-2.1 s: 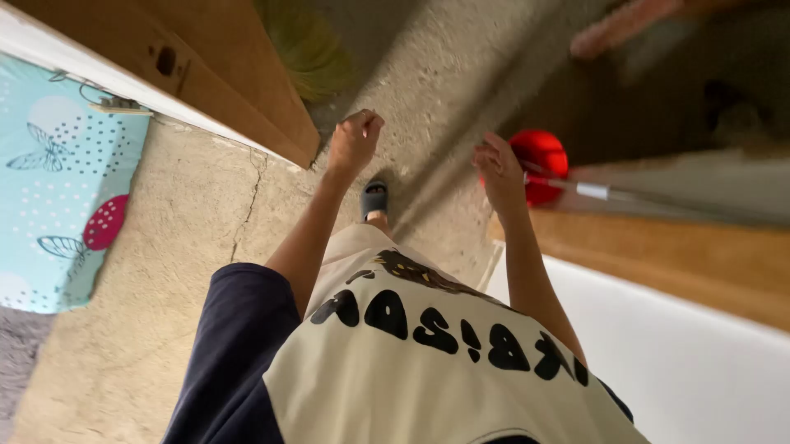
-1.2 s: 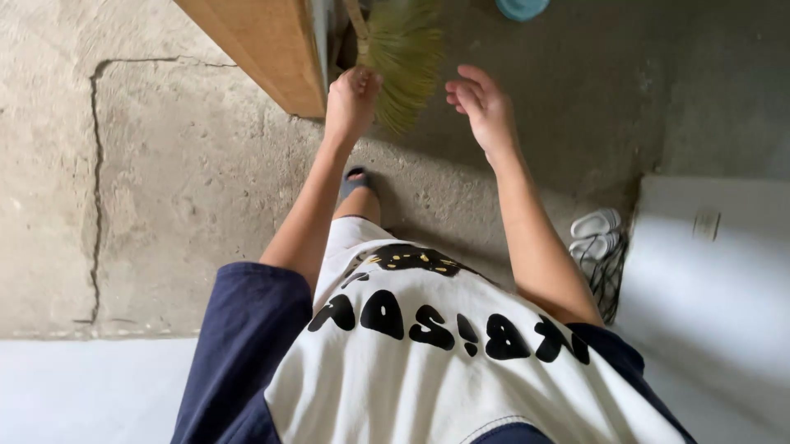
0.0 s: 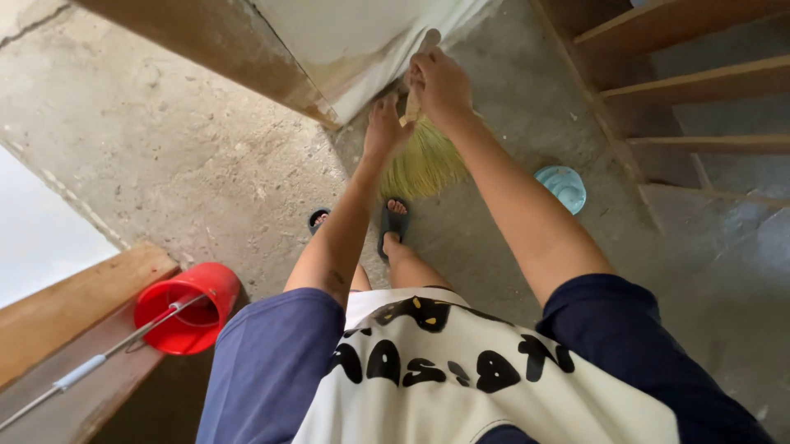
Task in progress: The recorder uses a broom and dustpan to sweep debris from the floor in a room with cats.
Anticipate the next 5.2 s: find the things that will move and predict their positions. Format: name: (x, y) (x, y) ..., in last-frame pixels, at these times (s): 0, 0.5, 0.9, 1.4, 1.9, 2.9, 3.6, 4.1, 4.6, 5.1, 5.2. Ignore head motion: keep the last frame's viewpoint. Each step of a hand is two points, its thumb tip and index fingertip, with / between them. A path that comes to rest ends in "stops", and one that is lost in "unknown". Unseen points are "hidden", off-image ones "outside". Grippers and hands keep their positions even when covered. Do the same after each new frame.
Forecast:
yellow grass broom with woven handle: (416, 123) (404, 145) (343, 168) (111, 195) outside outside outside hidden hidden hidden hidden
left hand: (413, 123)/(396, 99) (409, 126)/(402, 116) (332, 176)/(321, 172) (122, 208)/(100, 180) outside outside outside unknown
right hand: (415, 82)/(415, 65) (405, 107)/(402, 96) (338, 161)/(324, 192) (134, 169)/(130, 173) outside outside outside unknown

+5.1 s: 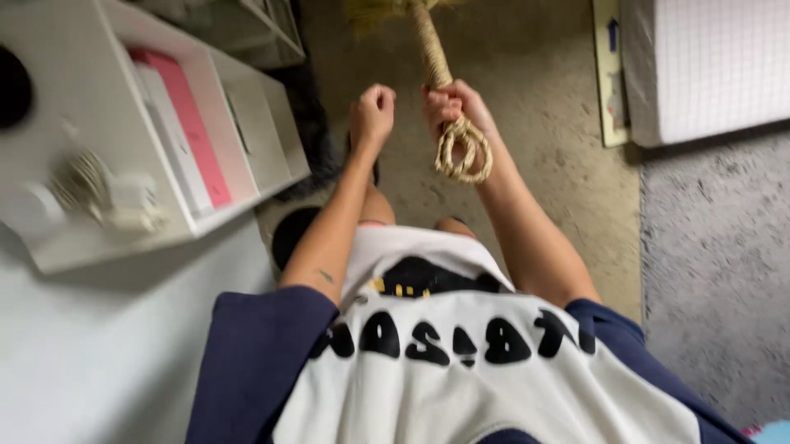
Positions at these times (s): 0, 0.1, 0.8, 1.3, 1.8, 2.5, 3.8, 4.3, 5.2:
yellow grass broom with woven handle: (423, 25) outside outside outside (412, 62) outside (598, 10) outside outside
left hand: (387, 90)/(392, 95) (365, 76)/(368, 81) (301, 20)/(307, 28) (322, 35)/(328, 44) (337, 37)/(339, 47) (426, 8)/(423, 17) outside outside outside
right hand: (442, 85)/(433, 87) (402, 43)/(393, 44) outside/(327, 5) (350, 19)/(359, 28) (411, 95)/(412, 101) (455, 28)/(450, 32) outside outside outside

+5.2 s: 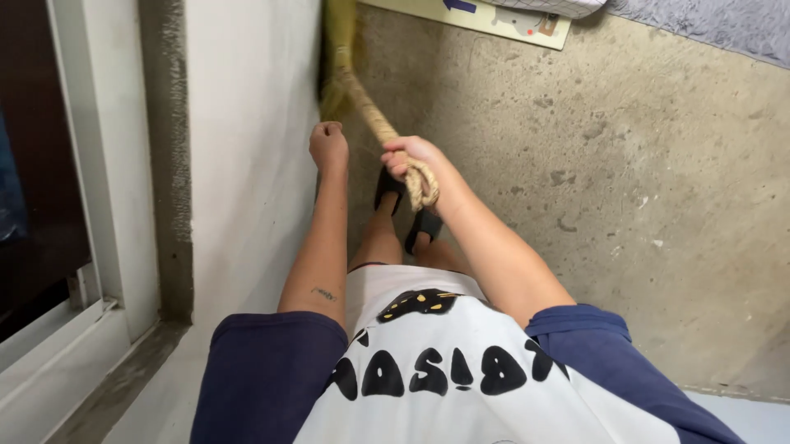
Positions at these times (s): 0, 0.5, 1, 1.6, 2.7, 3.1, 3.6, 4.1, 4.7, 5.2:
yellow grass broom with woven handle: (347, 76) (331, 80) (504, 130) (434, 74) (637, 210) (707, 128) (717, 215) (703, 169) (637, 315) (560, 310)
left hand: (331, 125)/(339, 126) (338, 131)/(342, 132) (360, 128)/(366, 131) (380, 138)/(384, 142) (559, 170)/(555, 175) (606, 142)/(600, 145) (644, 122)/(634, 125) (639, 175)/(627, 178) (584, 295)/(572, 289) (578, 277)/(568, 276)
right hand: (385, 146)/(390, 150) (362, 150)/(366, 158) (450, 149)/(454, 155) (431, 137)/(430, 145) (582, 234)/(584, 236) (627, 180)/(624, 181) (645, 199)/(649, 206) (639, 222)/(633, 223) (570, 295)/(572, 297) (552, 287)/(547, 296)

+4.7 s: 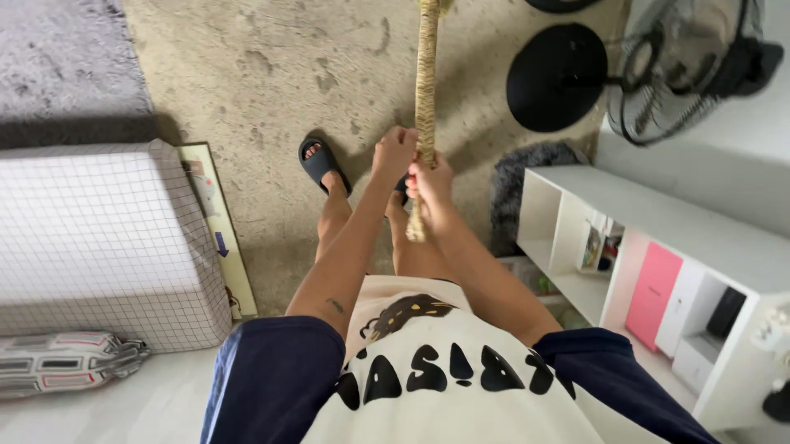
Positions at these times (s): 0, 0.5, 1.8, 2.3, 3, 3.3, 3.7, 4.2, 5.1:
yellow grass broom with woven handle: (428, 31) (459, 104) outside outside outside outside outside outside outside
left hand: (412, 131)/(412, 139) (397, 128)/(400, 135) (410, 61)/(416, 68) (385, 18)/(392, 25) outside (299, 1)/outside outside outside outside
right hand: (411, 163)/(416, 156) (427, 130)/(438, 137) (462, 79)/(465, 85) outside outside outside outside outside outside

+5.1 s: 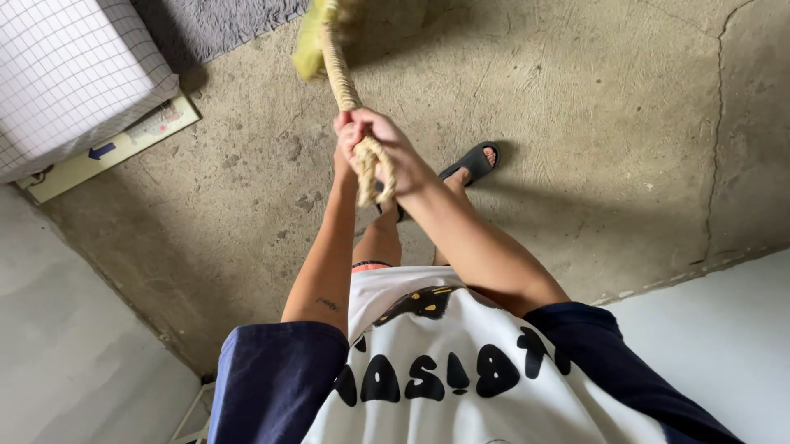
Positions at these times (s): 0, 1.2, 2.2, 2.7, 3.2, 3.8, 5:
yellow grass broom with woven handle: (330, 43) outside outside outside outside outside outside
left hand: (365, 139)/(365, 142) (503, 68)/(505, 77) (640, 11)/(632, 22) (779, 1)/(765, 14) outside outside outside
right hand: (354, 111)/(346, 118) (580, 81)/(573, 83) (693, 59)/(693, 66) outside outside outside outside

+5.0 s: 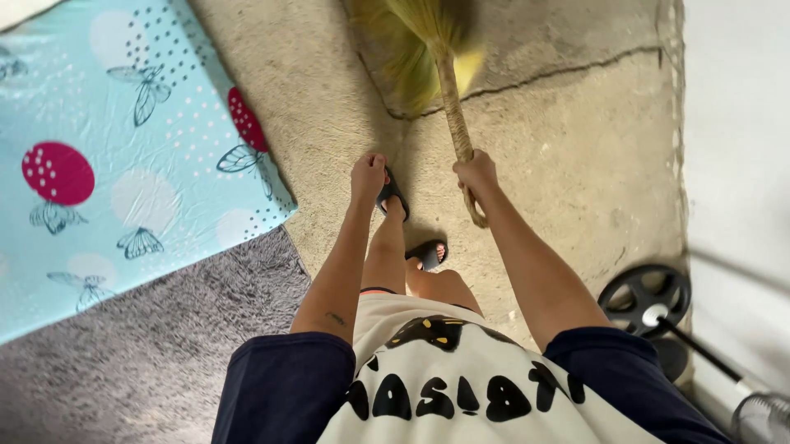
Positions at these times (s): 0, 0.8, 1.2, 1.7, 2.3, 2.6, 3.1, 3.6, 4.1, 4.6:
yellow grass broom with woven handle: (442, 55) (627, 317) (539, 225) (644, 226) (626, 239) (695, 223) (695, 288) (718, 103) (694, 67) outside
left hand: (381, 155)/(387, 162) (531, 271)/(526, 275) (519, 228)/(514, 232) (581, 230)/(571, 237) (607, 231)/(599, 235) (648, 242)/(638, 245) (651, 222)/(640, 225) (641, 147)/(631, 154) (642, 122)/(636, 130) (684, 113)/(680, 120)
right hand: (456, 168)/(461, 164) (536, 333)/(538, 338) (482, 263)/(485, 272) (564, 288)/(574, 281) (576, 260)/(576, 271) (630, 311)/(624, 295) (662, 278)/(658, 284) (696, 207)/(689, 190) (663, 134)/(668, 121) (760, 149)/(765, 129)

